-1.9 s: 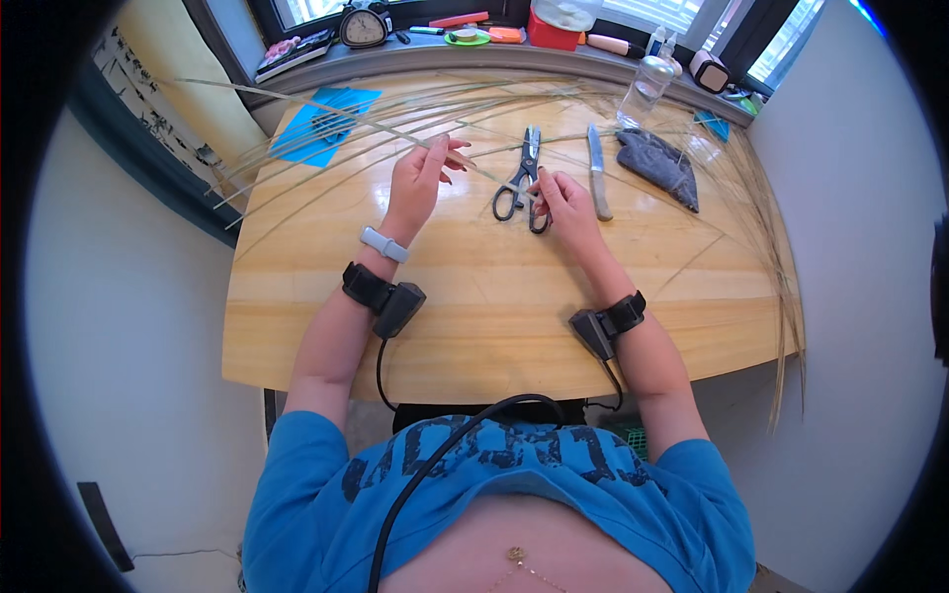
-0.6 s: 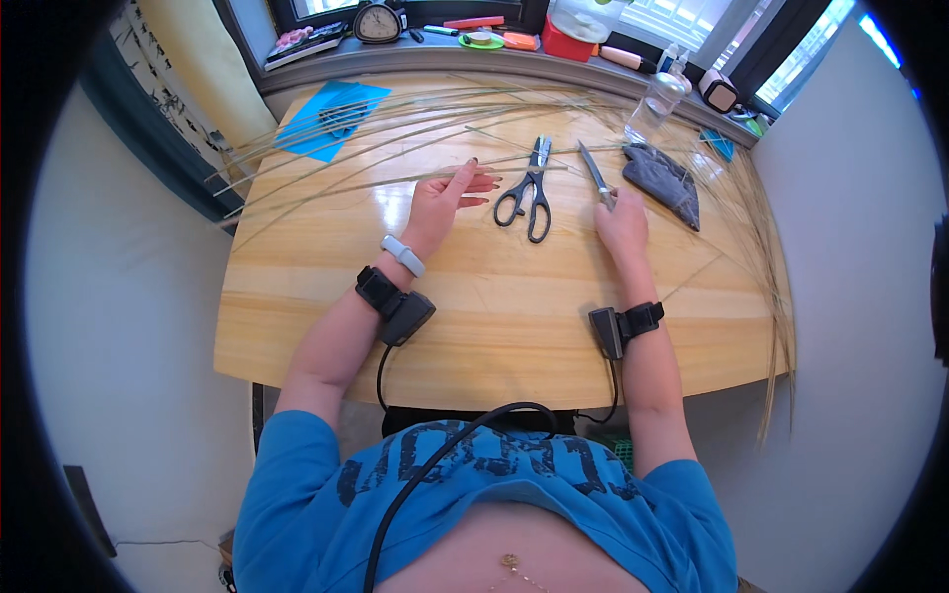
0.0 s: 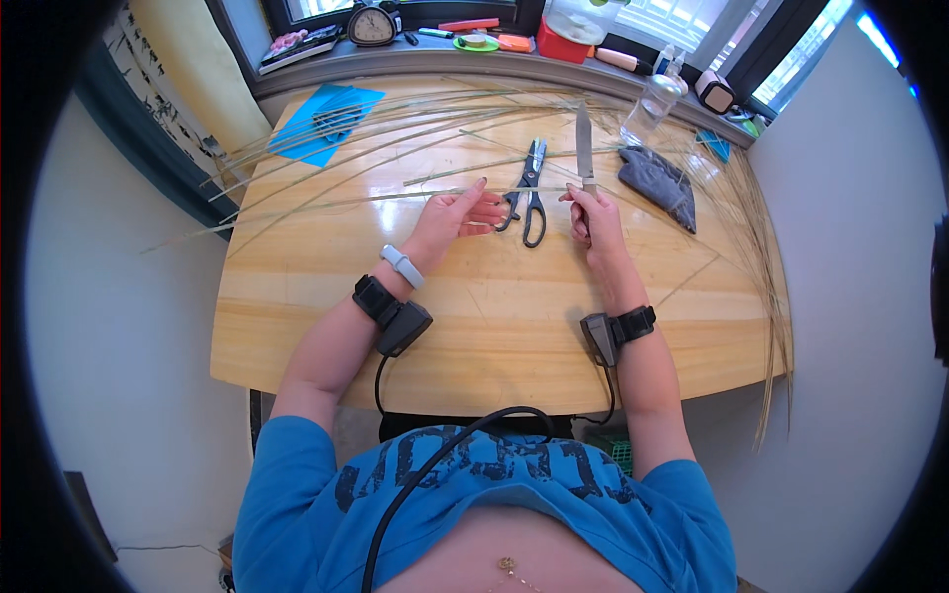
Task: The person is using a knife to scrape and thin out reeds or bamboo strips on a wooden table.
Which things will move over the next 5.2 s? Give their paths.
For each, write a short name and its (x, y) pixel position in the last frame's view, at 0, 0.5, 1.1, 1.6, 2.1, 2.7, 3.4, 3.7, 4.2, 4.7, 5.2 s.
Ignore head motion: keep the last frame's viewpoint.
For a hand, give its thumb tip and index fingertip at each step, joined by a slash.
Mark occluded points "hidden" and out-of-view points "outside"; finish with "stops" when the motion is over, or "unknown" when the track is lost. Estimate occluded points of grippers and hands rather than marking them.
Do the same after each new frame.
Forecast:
steel knife: (586, 166) (583, 169) (581, 172) (683, 246) (654, 195) (597, 157) (604, 166) (594, 171) (574, 177) (558, 183) (557, 178)
long bamboo strip: (363, 200) (364, 198) (364, 200) (396, 195) (392, 193) (381, 197) (397, 206) (392, 223) (348, 252) (345, 253) (360, 249)
short thin bamboo sliver: (691, 277) (691, 277) (691, 277) (684, 283) (693, 283) (714, 250) stops
left hand: (483, 182)/(498, 200) (482, 183)/(498, 200) (480, 185)/(495, 201) (477, 184)/(492, 199) (476, 185)/(490, 200) (472, 177)/(493, 190) (495, 194)/(506, 206) (498, 219)/(500, 202) (495, 218)/(495, 215) (485, 213)/(488, 209) (488, 213)/(491, 205)
right hand: (571, 186)/(567, 199) (569, 188)/(565, 197) (563, 190)/(565, 203) (678, 267)/(683, 274) (646, 206)/(654, 209) (598, 174)/(589, 192) (579, 180)/(575, 189) (570, 184)/(570, 197) (586, 187)/(566, 201) (566, 197)/(566, 204) (564, 197)/(565, 201)

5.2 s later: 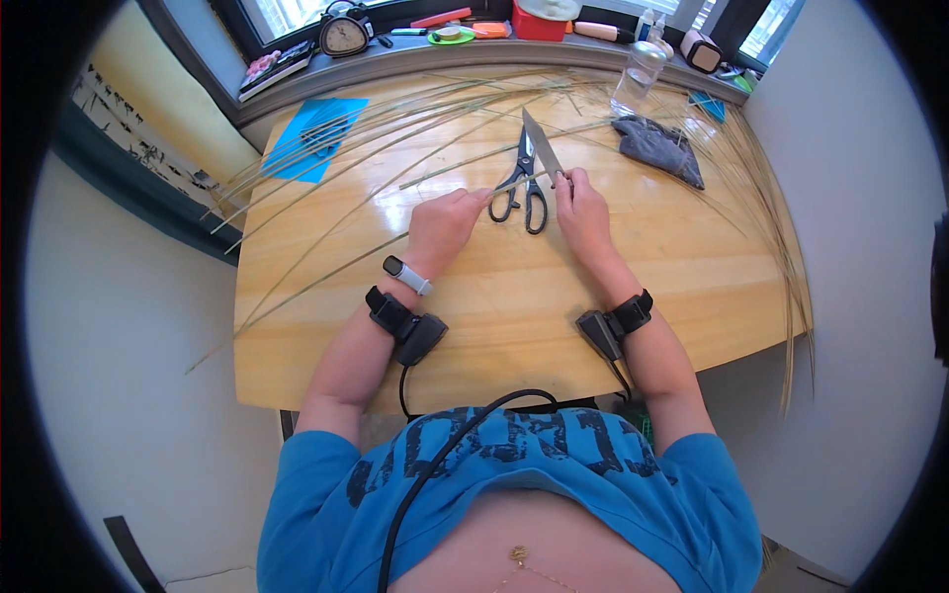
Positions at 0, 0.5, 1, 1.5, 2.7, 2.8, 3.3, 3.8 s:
steel knife: (550, 160) (535, 164) (525, 165) (531, 167) (535, 165) (510, 171) (530, 167) (532, 168)
right hand: (560, 178)/(563, 182) (546, 185)/(553, 190) (534, 189)/(542, 195) (541, 187)/(550, 193) (536, 184)/(546, 191) (533, 187)/(543, 194) (540, 186)/(548, 192) (541, 185)/(549, 192)

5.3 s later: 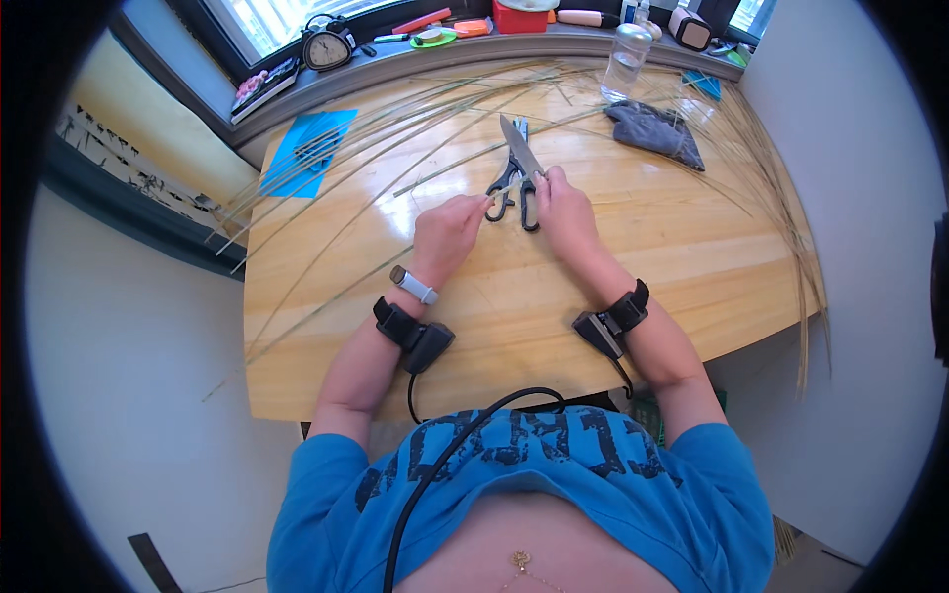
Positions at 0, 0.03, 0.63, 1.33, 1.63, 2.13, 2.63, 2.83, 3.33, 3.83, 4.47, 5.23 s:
steel knife: (526, 159) (528, 156) (525, 160) (528, 159) (571, 147) (543, 155) (551, 152) (538, 156) (537, 156) (523, 167) (518, 165) (499, 178)
long bamboo strip: (366, 276) (366, 276) (366, 277) (376, 271) (394, 260) (391, 259) (391, 263) (390, 264) (390, 270) (390, 273) (395, 268) (397, 262)
right hand: (539, 177)/(548, 183) (540, 175)/(549, 182) (529, 180)/(536, 186) (533, 170)/(537, 185) (573, 154)/(574, 166) (550, 167)/(558, 183) (556, 162)/(564, 179) (547, 167)/(554, 180) (545, 168)/(556, 181) (534, 179)/(544, 192) (534, 175)/(542, 191) (515, 188)/(523, 202)

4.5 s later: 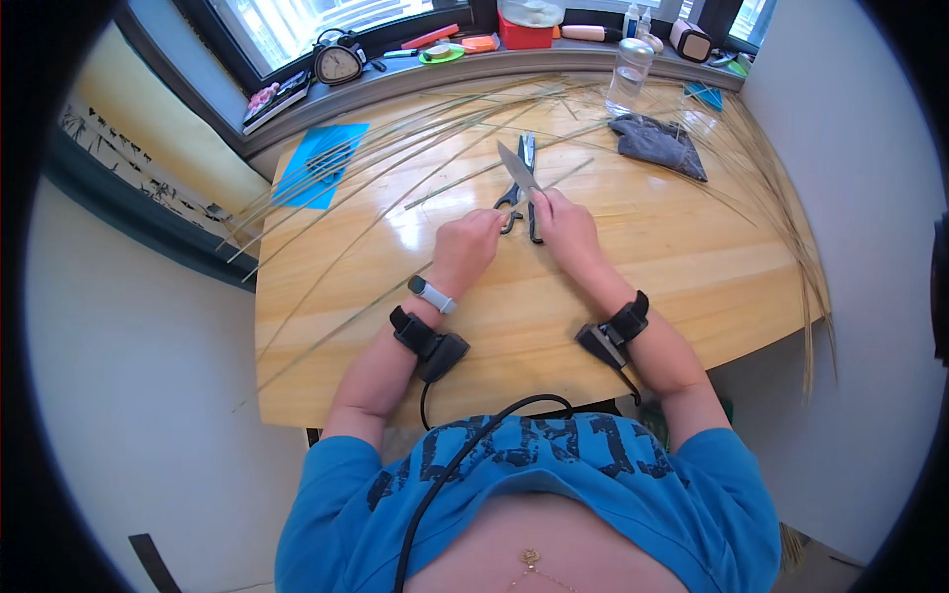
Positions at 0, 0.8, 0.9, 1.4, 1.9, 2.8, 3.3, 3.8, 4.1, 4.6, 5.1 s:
steel knife: (526, 179) (508, 192) (551, 169) (581, 157) (557, 171) (606, 155) (582, 156) (526, 184) (573, 161) (571, 160) (535, 182)
long bamboo strip: (408, 280) (410, 274) (409, 274) (409, 271) (409, 265) (423, 255) (419, 260) stops
right hand: (542, 189)/(550, 204) (524, 202)/(531, 216) (560, 178)/(565, 193) (582, 171)/(587, 183) (564, 181)/(571, 195) (605, 157)/(596, 178) (585, 167)/(593, 186) (542, 192)/(552, 206) (581, 173)/(587, 190) (581, 175)/(582, 159) (554, 200)/(546, 175)

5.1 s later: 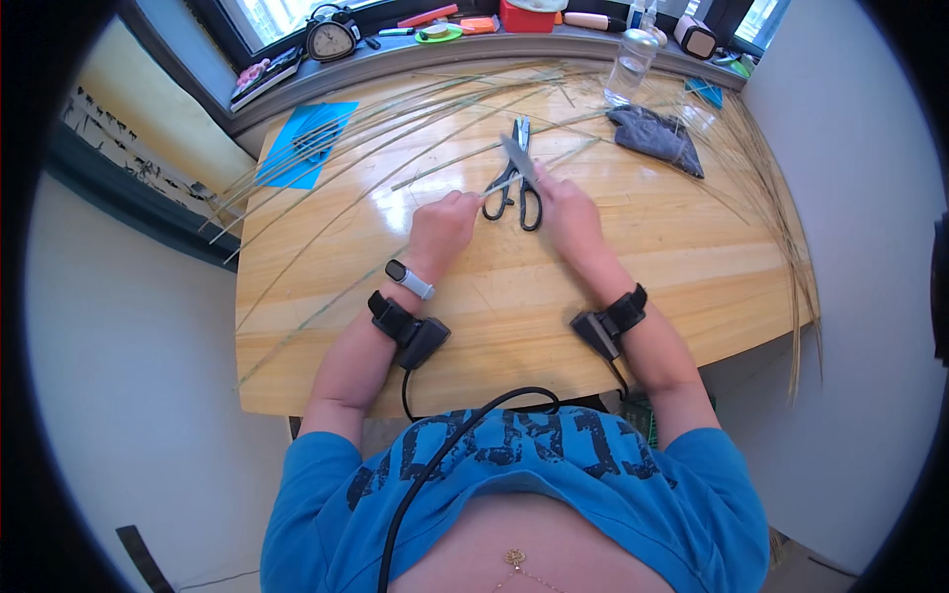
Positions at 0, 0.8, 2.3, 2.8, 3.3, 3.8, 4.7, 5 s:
steel knife: (526, 168) (513, 173) (546, 155) (542, 159) (556, 154) (496, 182) (585, 148) (610, 136)
long bamboo strip: (406, 248) (405, 247) (400, 247) (401, 242) (399, 242) (401, 239) (434, 227) (442, 207)
right hand: (545, 188)/(539, 162) (537, 193)/(529, 170) (559, 185)/(550, 153) (556, 187)/(550, 158) (561, 178)/(557, 151) (525, 200)/(513, 173) (563, 159)/(609, 132) (600, 147)/(622, 131)

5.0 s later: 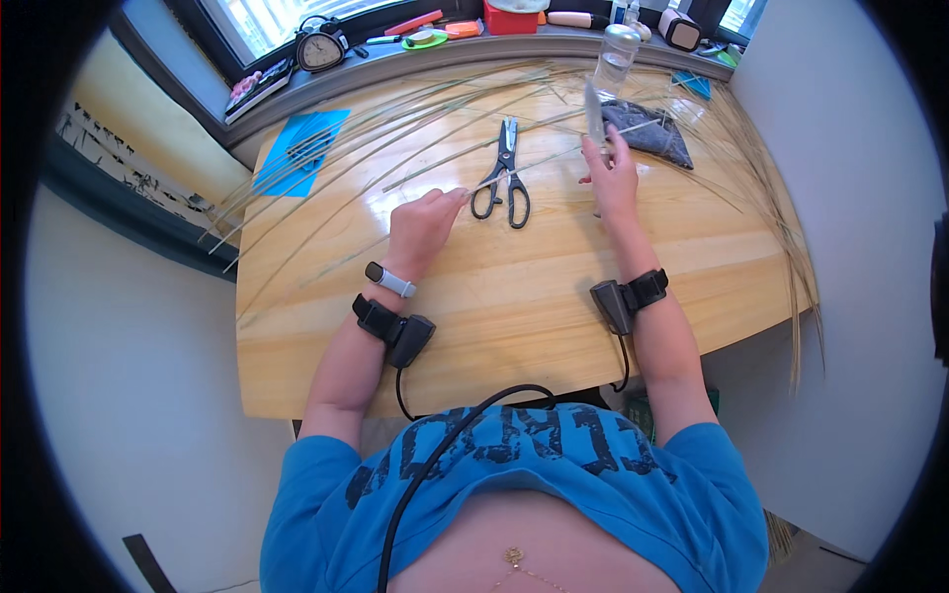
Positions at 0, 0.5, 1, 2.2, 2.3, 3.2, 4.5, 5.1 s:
steel knife: (598, 132) (552, 147) (560, 145) (549, 144) (524, 163) (505, 164) (549, 146) (555, 144)
long bamboo strip: (433, 209) (428, 210) (424, 209) (415, 211) (414, 213) (419, 216) (427, 206) (427, 205)
left hand: (466, 203)/(464, 195) (457, 198)/(458, 187) (459, 196)/(459, 187) (451, 191)/(455, 180) (452, 191)/(457, 181) (465, 197)/(468, 191) (458, 197)/(458, 187) (456, 196)/(456, 185)
right hand: (587, 143)/(610, 126) (560, 172)/(553, 149) (568, 170)/(564, 144) (558, 167)/(556, 137) (539, 181)/(532, 148) (517, 192)/(509, 158) (554, 172)/(560, 138) (555, 170)/(568, 135)

